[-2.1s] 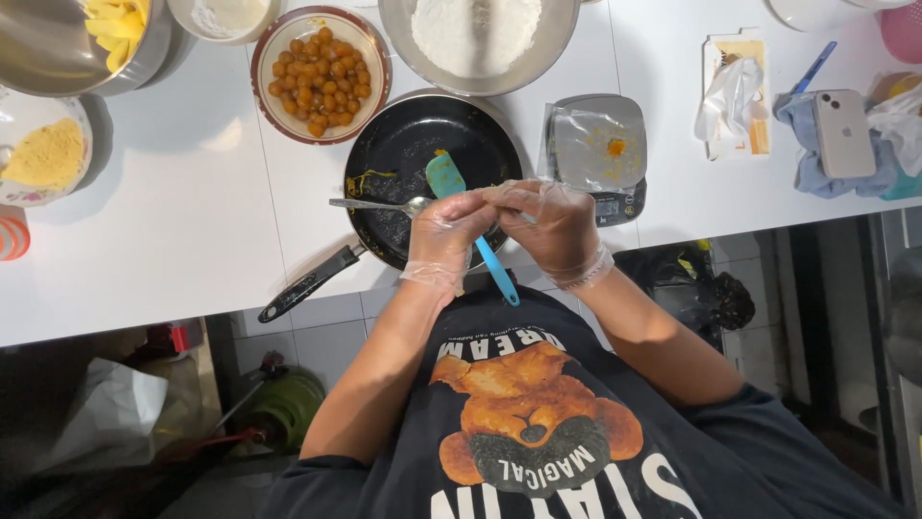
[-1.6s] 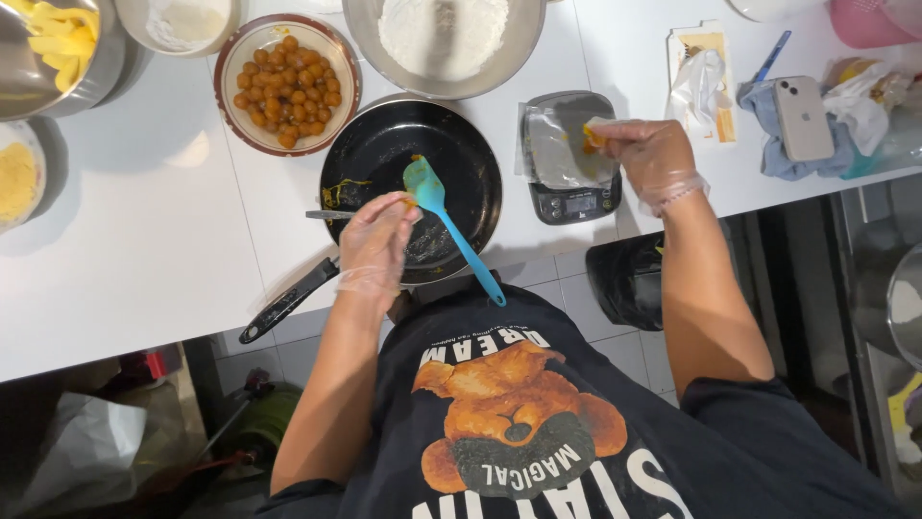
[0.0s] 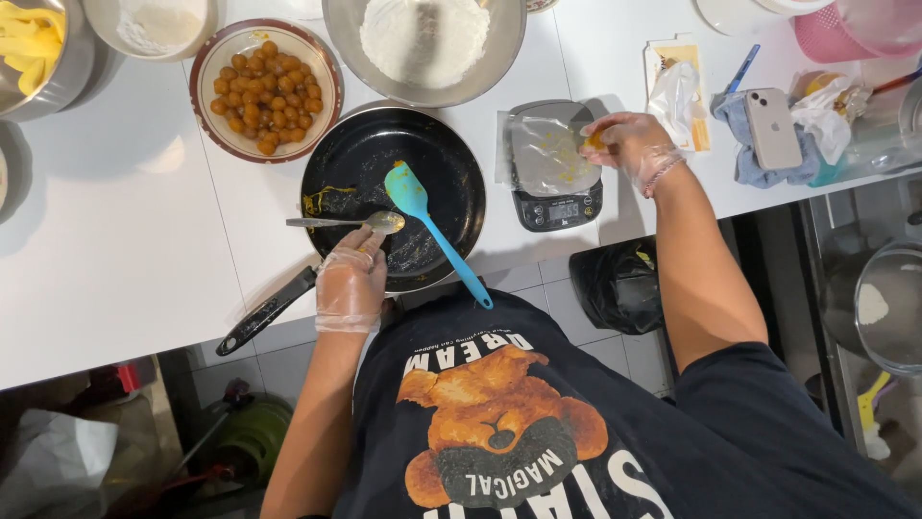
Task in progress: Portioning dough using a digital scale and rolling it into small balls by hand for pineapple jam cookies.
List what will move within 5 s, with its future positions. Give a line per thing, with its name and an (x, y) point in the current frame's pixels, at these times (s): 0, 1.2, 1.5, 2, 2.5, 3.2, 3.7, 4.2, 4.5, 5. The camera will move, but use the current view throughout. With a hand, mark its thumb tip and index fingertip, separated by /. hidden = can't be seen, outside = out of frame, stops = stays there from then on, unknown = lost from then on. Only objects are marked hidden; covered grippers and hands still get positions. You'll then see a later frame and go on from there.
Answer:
turquoise silicone spatula: (425, 218) (425, 218) (425, 218) (425, 218) (425, 218) (425, 218) (427, 217) (476, 165) (415, 209) (444, 175)
metal spoon: (350, 222) (350, 222) (350, 222) (350, 222) (350, 222) (350, 222) (383, 231) (366, 232) (263, 268) (261, 293)
black frying pan: (393, 198) (393, 198) (393, 198) (393, 198) (393, 198) (393, 198) (393, 198) (393, 198) (372, 200) (368, 205)
small pineapple jam ball: (595, 140) hidden hidden (262, 218) hidden hidden hidden hidden hidden hidden
left hand: (379, 253)/(383, 231) (290, 229)/(371, 198) (263, 211)/(345, 181) (221, 181)/(287, 148) (151, 107)/(219, 125) (266, 227)/(270, 210) (334, 255)/(326, 229) (308, 249)/(301, 253) (201, 329)/(211, 336) (213, 352)/(230, 359)
right hand: (599, 137)/(585, 130) (347, 364)/(313, 253) (310, 362)/(267, 255) (296, 189)/(286, 131) (391, 185)/(387, 158) (398, 186)/(396, 179) (424, 238)/(424, 212) (487, 201)/(468, 170) (436, 249)/(407, 207) (470, 210)/(428, 176)

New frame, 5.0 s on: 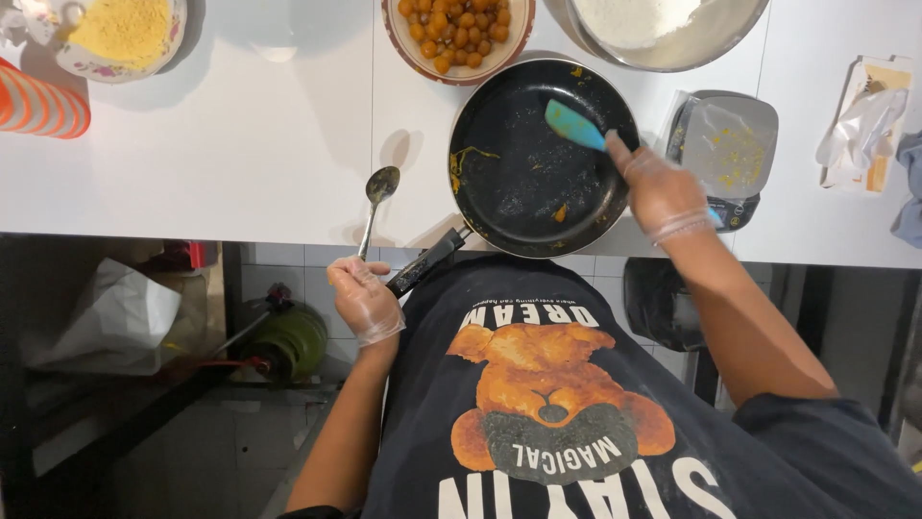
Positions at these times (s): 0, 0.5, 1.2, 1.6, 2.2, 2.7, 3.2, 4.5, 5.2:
turquoise silicone spatula: (606, 146) (537, 227) (516, 203) (532, 182) (580, 179) (632, 175) (528, 246) (598, 251) (623, 213)
metal spoon: (372, 213) (377, 224) (375, 219) (373, 219) (372, 220) (389, 226) (408, 241) (403, 238) (447, 212)
black frying pan: (543, 157) (543, 153) (541, 154) (544, 154) (544, 155) (543, 151) (548, 152) (561, 161) (577, 173)
small pineapple jam ball: hidden hidden hidden hidden (509, 216) (509, 216) (488, 211) (547, 241) (588, 179)
left hand: (349, 262)/(362, 272) (361, 271)/(373, 282) (358, 264)/(370, 276) (358, 265)/(367, 277) (356, 265)/(368, 276) (368, 271)/(379, 284) (383, 283)/(398, 295) (384, 287)/(397, 296) (410, 247)/(415, 260)
right hand: (637, 190)/(605, 143) (563, 259)/(541, 216) (564, 213)/(524, 198) (586, 190)/(534, 175) (636, 185)/(589, 173) (646, 186)/(652, 185) (540, 272)/(539, 240) (623, 269)/(607, 249) (645, 240)/(634, 213)

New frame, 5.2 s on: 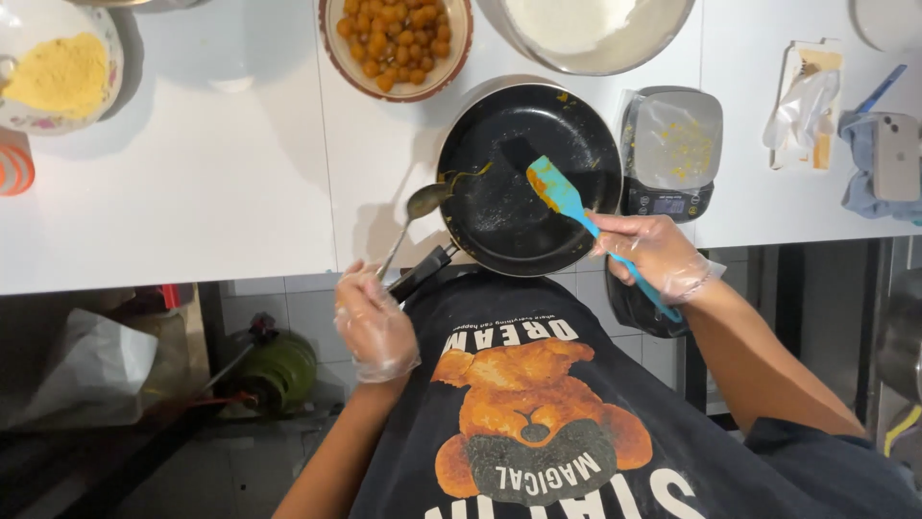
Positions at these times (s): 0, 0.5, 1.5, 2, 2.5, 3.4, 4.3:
turquoise silicone spatula: (581, 216) (577, 206) (573, 222) (546, 180) stops
metal spoon: (403, 234) (531, 202) stops
small pineapple jam ball: (539, 187) (574, 161) (544, 171) (527, 176) (518, 188) (501, 209) hidden
left hand: (370, 273)/(378, 284) (559, 221)/(501, 154) (521, 160)/(520, 137) (515, 160)/(564, 151) (523, 178)/(571, 153) (437, 140)/(526, 100) (278, 235)/(297, 209)
right hand: (603, 241)/(591, 215) (612, 237)/(607, 209) (614, 247)/(602, 223) (581, 212)/(602, 124) (543, 256)/(514, 122) (652, 200)/(537, 134) (459, 39)/(465, 42)

